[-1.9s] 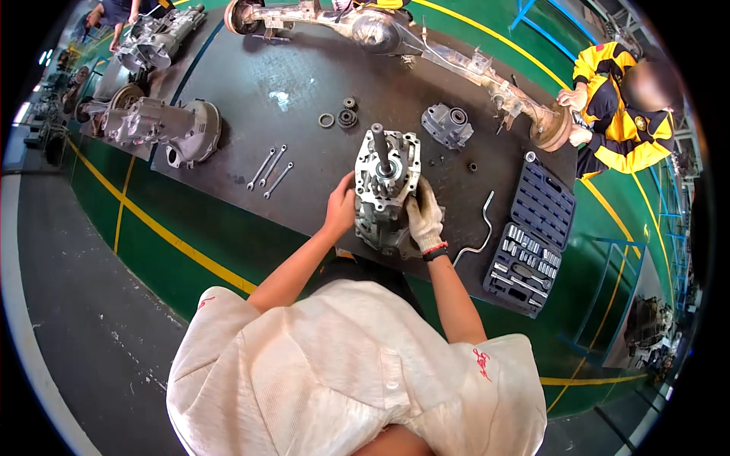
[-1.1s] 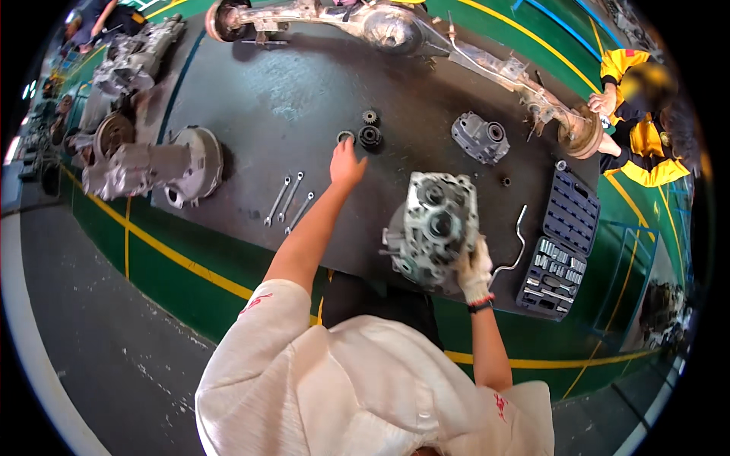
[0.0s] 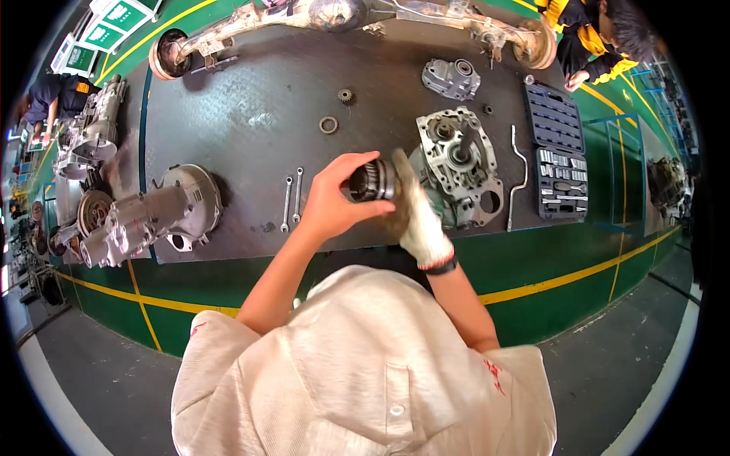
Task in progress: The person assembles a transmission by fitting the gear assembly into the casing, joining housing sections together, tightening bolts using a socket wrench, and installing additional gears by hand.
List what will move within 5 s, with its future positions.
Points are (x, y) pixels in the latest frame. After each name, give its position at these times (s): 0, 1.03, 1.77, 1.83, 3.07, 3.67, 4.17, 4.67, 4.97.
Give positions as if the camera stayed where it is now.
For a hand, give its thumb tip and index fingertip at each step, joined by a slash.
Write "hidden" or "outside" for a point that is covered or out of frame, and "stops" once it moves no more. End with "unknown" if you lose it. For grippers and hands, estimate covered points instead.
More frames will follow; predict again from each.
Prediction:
large dark gear assembly: (374, 181) (448, 234) (467, 257) (468, 257) (499, 291) (477, 260) (473, 260) (489, 284) (460, 265)
left hand: (387, 201)/(372, 156) (444, 246)/(441, 195) (467, 259)/(449, 212) (467, 254)/(447, 210) (492, 297)/(502, 254) (462, 282)/(505, 253) (471, 270)/(473, 216) (484, 294)/(495, 240) (470, 263)/(469, 222)
right hand: (412, 182)/(400, 159) (492, 188)/(435, 167) (515, 237)/(476, 176) (504, 240)/(476, 176) (563, 276)/(515, 193) (516, 191)/(472, 176) (515, 230)/(480, 182) (524, 269)/(496, 198) (467, 227)/(449, 191)

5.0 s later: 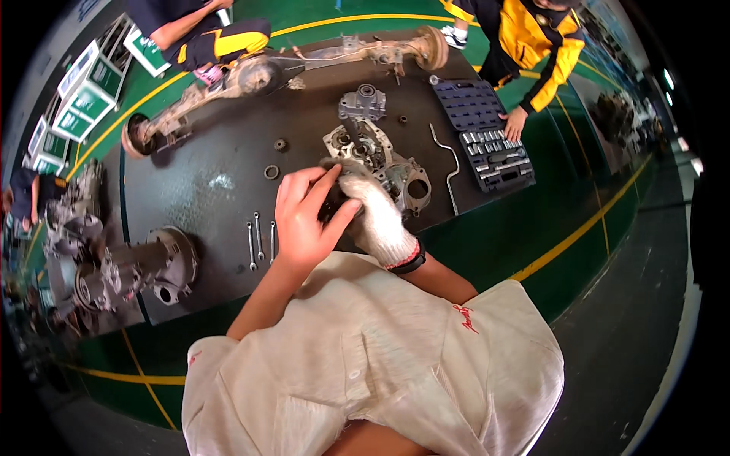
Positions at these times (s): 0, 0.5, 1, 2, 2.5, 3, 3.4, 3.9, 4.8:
large dark gear assembly: (339, 199) (340, 200) (308, 195) (335, 207) (344, 210) (346, 204) (341, 203) stops
metal bearing ring: (271, 172) (271, 172) (284, 179) (333, 206) (340, 209) (342, 202) stops
left hand: (359, 204)/(339, 170) (293, 201)/(291, 198) (289, 181)/(277, 168) (341, 221)/(331, 194) (352, 226)/(343, 196) (351, 225)/(350, 211) (346, 223)/(343, 214) (332, 206)/(331, 201) (319, 196)/(316, 192)
right hand: (348, 180)/(331, 164) (355, 192)/(340, 181) (357, 194)/(328, 197) (355, 185)/(328, 188) (363, 186)/(339, 186) (367, 179)/(342, 181) (362, 178)/(337, 182) (357, 177)/(331, 182) (363, 179)/(338, 183)

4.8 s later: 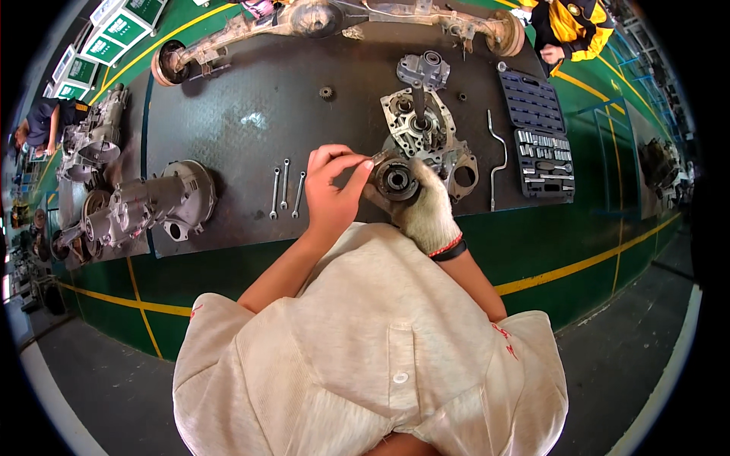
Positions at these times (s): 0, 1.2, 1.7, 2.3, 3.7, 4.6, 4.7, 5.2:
large dark gear assembly: (396, 179) (365, 186) (340, 172) (301, 102) (300, 87) stops
metal bearing ring: (396, 179) (364, 185) (324, 131) (301, 101) (300, 86) stops
left hand: (369, 167)/(367, 162) (370, 165)/(364, 165) (346, 163)/(348, 167) (296, 108)/(295, 115) (407, 220)/(404, 231) (653, 298)/(663, 319) (657, 290)/(667, 310) (630, 217)/(638, 216)
right hand: (420, 159)/(392, 156) (379, 167)/(368, 162) (361, 153)/(357, 160) (383, 225)/(386, 225) (484, 231)/(476, 228) (524, 228)/(516, 225) (528, 222)/(520, 219) (525, 183)/(517, 181)

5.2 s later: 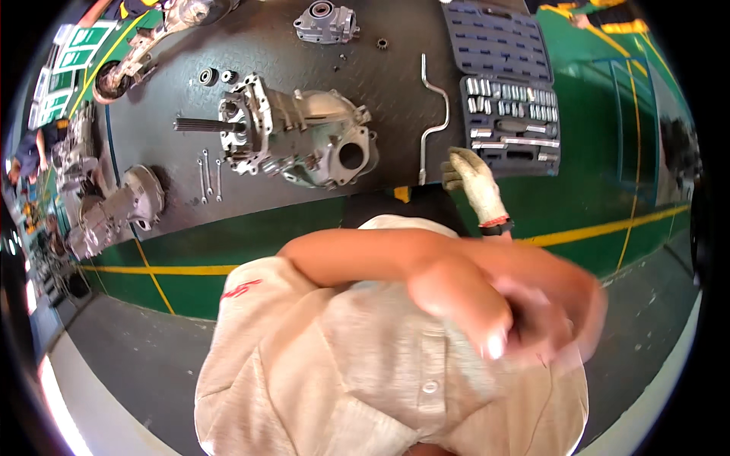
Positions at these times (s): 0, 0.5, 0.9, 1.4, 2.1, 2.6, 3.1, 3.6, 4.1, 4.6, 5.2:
silver transmission casing with shaft: (297, 135) (297, 135) (291, 135) (327, 129) (290, 136) (303, 160) (291, 177) (291, 189) (292, 184) (297, 201) (295, 199)
small dark splined gear: (382, 44) (380, 48) (378, 51) hidden hidden hidden hidden (376, 126) (370, 118) (335, 136) (331, 141)
left hand: (497, 347)/(535, 345) (247, 152)/(199, 154) (173, 102)/(183, 125) (204, 86)/(208, 119) (158, 167)/(169, 189) (216, 189)/(219, 202) (217, 193)/(222, 190) (226, 185)/(231, 182) (229, 187)/(236, 184) (239, 186)/(246, 183) (241, 181)/(249, 178)
right hand: (453, 157)/(448, 152) (383, 55)/(369, 42) (381, 57)/(378, 51) (379, 113)/(364, 118) (343, 104)/(335, 110) (321, 129)/(332, 128) (294, 156)/(313, 152) (392, 113)/(367, 111) (379, 107)/(363, 106) (330, 137)/(326, 129) (330, 146)/(327, 135)

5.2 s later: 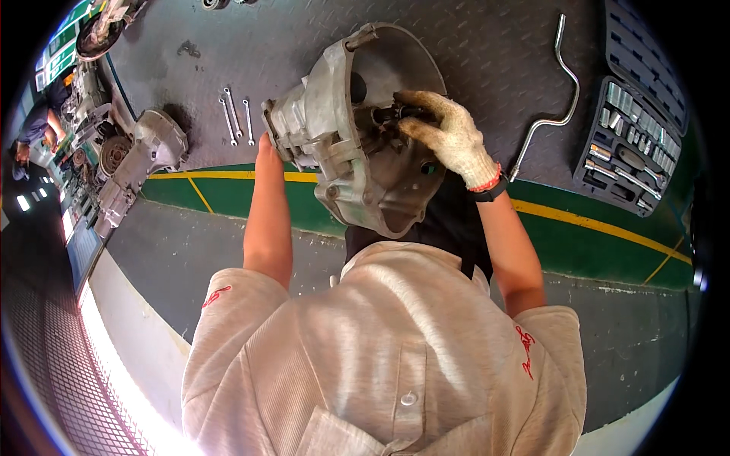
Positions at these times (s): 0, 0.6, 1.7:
left hand: (278, 116)/(289, 110) (263, 127)/(270, 124) (265, 146)/(267, 144)
right hand: (406, 125)/(403, 100) (401, 128)/(389, 97) (398, 98)/(388, 85)

